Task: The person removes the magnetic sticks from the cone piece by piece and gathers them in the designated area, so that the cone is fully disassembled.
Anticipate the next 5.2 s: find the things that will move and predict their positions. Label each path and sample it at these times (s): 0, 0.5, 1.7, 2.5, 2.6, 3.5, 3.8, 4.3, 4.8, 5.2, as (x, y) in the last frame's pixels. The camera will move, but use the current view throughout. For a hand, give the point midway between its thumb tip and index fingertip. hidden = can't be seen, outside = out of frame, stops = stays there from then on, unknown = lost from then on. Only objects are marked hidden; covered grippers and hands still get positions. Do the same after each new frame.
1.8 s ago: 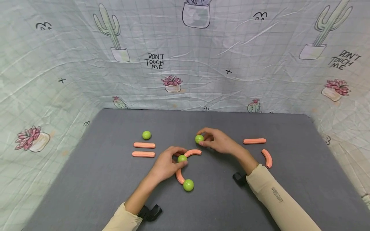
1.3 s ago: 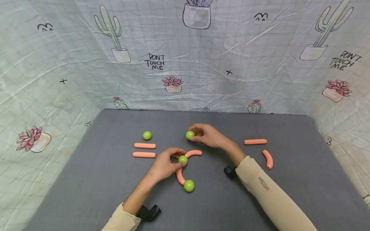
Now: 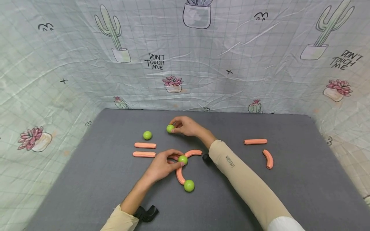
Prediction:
green magnetic ball: (183, 160) (183, 160) (184, 159) (186, 155) (187, 154) (192, 154) stops
green magnetic ball: (189, 185) (189, 185) (189, 185) (187, 180) (186, 179) (181, 176) stops
curved salmon-pink magnetic stick: (194, 152) (194, 152) (194, 152) (198, 151) (199, 151) (205, 154) (206, 154) (206, 155) (211, 154) (216, 153)
curved salmon-pink magnetic stick: (180, 175) (180, 175) (180, 174) (180, 169) (180, 168) (183, 161) stops
left hand: (182, 160) (182, 160) (183, 159) (186, 155) (186, 155) (193, 156) stops
right hand: (169, 128) (163, 127) (179, 132) (194, 146) (196, 148) (201, 156) (202, 156) (203, 156) (206, 154) (211, 154)

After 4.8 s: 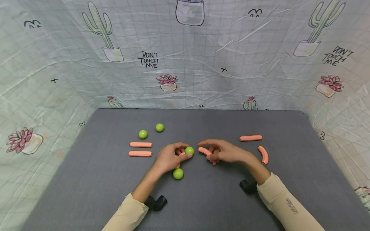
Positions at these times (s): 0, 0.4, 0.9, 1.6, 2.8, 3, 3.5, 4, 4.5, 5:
curved salmon-pink magnetic stick: (207, 152) (212, 152) (221, 151) (234, 150) (256, 150) stops
left hand: (189, 152) (189, 152) (189, 152) (189, 152) (189, 153) (190, 153) (189, 152) (189, 152) (187, 155) (182, 157)
right hand: (202, 152) (207, 152) (216, 154) (231, 153) (253, 152) (253, 152) (253, 152) (252, 153) (248, 152) (241, 145)

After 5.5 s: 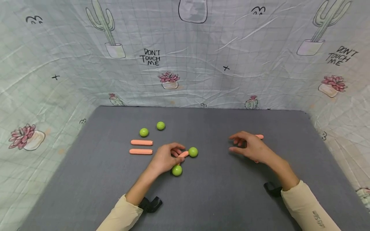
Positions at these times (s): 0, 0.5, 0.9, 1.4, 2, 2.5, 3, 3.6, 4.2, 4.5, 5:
green magnetic ball: (193, 152) (197, 153) (197, 152) (198, 153) (198, 155) (200, 154) (199, 145) (190, 138) (181, 133) (178, 131) (172, 130)
green magnetic ball: (177, 170) (178, 168) (178, 164) (177, 162) (176, 166) (176, 165) (175, 164) stops
right hand: (229, 145) (213, 150) (205, 151) (195, 155) (193, 158) (197, 156) (197, 147) (187, 139) (179, 134) (176, 132) (170, 131)

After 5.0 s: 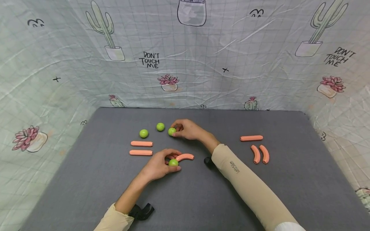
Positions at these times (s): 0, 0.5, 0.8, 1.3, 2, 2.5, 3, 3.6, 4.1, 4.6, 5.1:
green magnetic ball: (173, 164) (173, 163) (174, 163) (175, 160) (180, 154) stops
curved salmon-pink magnetic stick: (184, 156) (185, 156) (185, 157) (188, 157) (193, 155) (194, 155) (195, 156) (204, 153) (212, 152) (220, 155) (226, 152)
left hand: (179, 162) (179, 162) (180, 162) (181, 160) (182, 154) stops
right hand: (170, 132) (170, 131) (174, 131) (186, 140) (193, 156) (193, 158) (192, 156) (198, 153) (208, 154) (216, 157) (223, 155)

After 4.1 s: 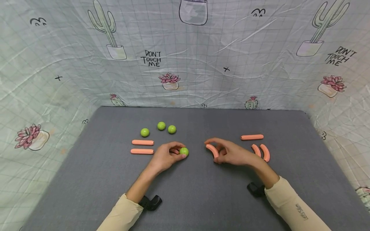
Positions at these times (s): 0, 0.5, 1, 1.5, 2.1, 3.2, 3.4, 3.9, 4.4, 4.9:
green magnetic ball: (184, 152) (184, 152) (184, 152) (184, 152) (184, 151) (184, 151) (184, 151) (183, 150) (174, 141) (166, 135)
curved salmon-pink magnetic stick: (214, 150) (221, 153) (228, 150) (239, 149) (248, 149) (247, 153) (247, 157) stops
left hand: (184, 152) (184, 153) (185, 152) (184, 152) (184, 152) (184, 152) (184, 152) (183, 150) (174, 141) (166, 135)
right hand: (208, 152) (216, 156) (224, 154) (235, 151) (244, 150) (243, 150) (243, 146) (239, 145) (230, 146) (225, 147)

